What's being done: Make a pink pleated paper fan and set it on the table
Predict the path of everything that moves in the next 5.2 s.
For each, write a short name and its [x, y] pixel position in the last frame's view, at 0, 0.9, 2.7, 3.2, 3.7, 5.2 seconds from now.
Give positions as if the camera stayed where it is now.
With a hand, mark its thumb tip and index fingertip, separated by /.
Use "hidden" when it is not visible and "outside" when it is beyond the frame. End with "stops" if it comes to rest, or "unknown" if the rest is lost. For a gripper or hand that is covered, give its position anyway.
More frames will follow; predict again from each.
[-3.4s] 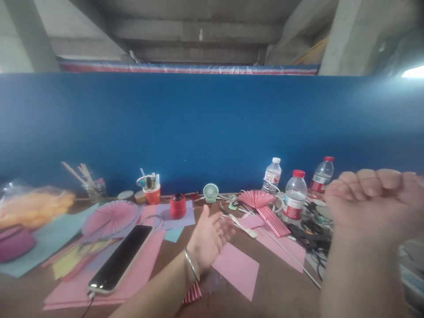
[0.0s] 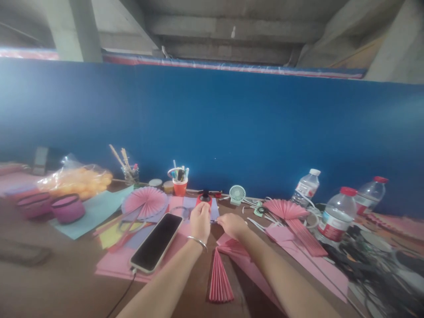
left hand: [209, 208]/[208, 213] [232, 190]/[230, 201] [217, 192]/[216, 197] [234, 200]/[233, 202] [236, 197]/[233, 204] [231, 204]/[230, 211]
right hand: [221, 221]/[220, 226] [242, 194]/[235, 187] [271, 214]/[269, 214] [236, 200]/[230, 205] [263, 189]/[259, 200] [267, 196]/[266, 181]

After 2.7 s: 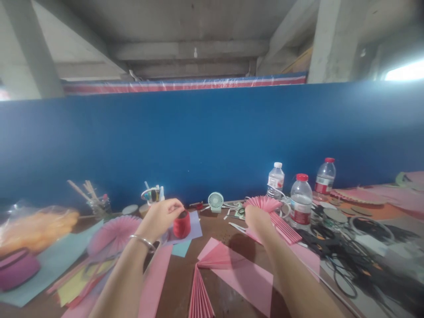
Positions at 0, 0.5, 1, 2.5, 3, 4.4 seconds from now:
left hand: [183, 210]/[183, 215] [201, 213]/[201, 216] [200, 211]/[200, 217] [197, 218]/[197, 226] [196, 219]/[197, 227] [196, 213]/[197, 220]
right hand: [246, 217]/[245, 216] [202, 213]/[200, 219] [223, 197]/[223, 207] [228, 203]/[227, 187] [214, 215]/[216, 225] [232, 199]/[235, 209]

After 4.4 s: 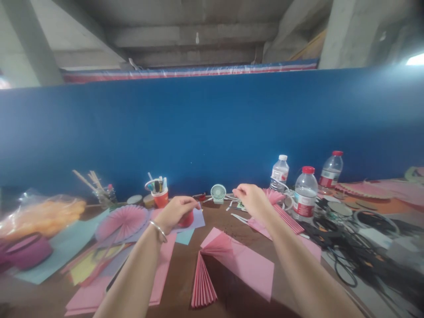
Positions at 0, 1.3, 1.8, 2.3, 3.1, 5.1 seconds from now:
left hand: [199, 203]/[199, 210] [201, 223]/[201, 230] [198, 243]/[201, 248] [194, 245]/[197, 246] [201, 250]/[202, 256] unknown
right hand: [235, 191]/[238, 200] [209, 223]/[208, 228] [210, 250]/[212, 256] unknown

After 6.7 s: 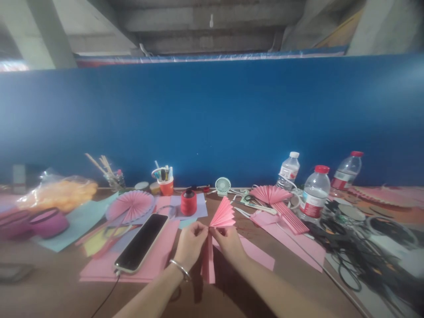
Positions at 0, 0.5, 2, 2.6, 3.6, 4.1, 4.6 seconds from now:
pink pleated paper bow: [210, 230] [213, 229] [214, 229] [207, 229] [210, 240] [211, 275] [204, 246]
left hand: [207, 228]/[206, 237] [209, 229]/[211, 229] [210, 230]/[209, 235] [207, 224]/[203, 231] [211, 237]/[207, 243] [208, 270]/[210, 275] [200, 241]/[203, 246]
right hand: [212, 227]/[216, 240] [213, 227]/[219, 234] [213, 227]/[215, 233] [219, 225]/[219, 230] [215, 236]/[224, 240] [214, 253]/[216, 261] unknown

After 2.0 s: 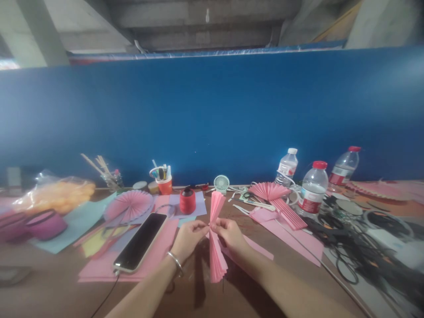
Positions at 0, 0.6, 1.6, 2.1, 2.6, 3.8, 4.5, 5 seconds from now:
pink pleated paper bow: [213, 227] [206, 227] [209, 238] [209, 272] [203, 244] [181, 212] [205, 227] [209, 225]
left hand: [209, 228]/[208, 233] [205, 222]/[201, 229] [209, 235]/[206, 241] [207, 268]/[209, 273] [198, 240]/[201, 244] [179, 213]/[183, 217] [203, 224]/[204, 230] [205, 224]/[206, 229]
right hand: [211, 225]/[214, 231] [217, 223]/[217, 228] [213, 234]/[222, 237] [212, 251]/[215, 259] unknown

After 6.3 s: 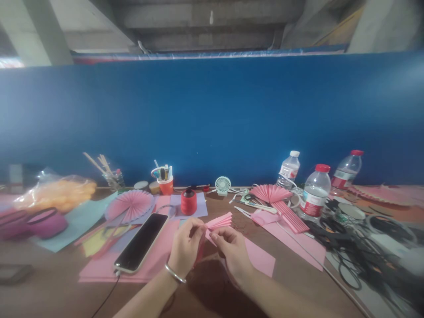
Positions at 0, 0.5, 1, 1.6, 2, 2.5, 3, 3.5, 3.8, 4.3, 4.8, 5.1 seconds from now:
pink pleated paper bow: [207, 227] [207, 227] [208, 228] [207, 230] [208, 234] [208, 235] [208, 238] [208, 241] [209, 242] [206, 229] stops
right hand: [212, 234]/[213, 240] [215, 231]/[214, 237] [212, 237]/[210, 241] [215, 235]/[213, 239] [214, 238]/[211, 242] [214, 239]/[211, 243] [213, 244]/[208, 246] [212, 247]/[208, 249] [213, 248]/[209, 251] [211, 238]/[207, 238] [215, 231]/[210, 232] [212, 236]/[208, 240]

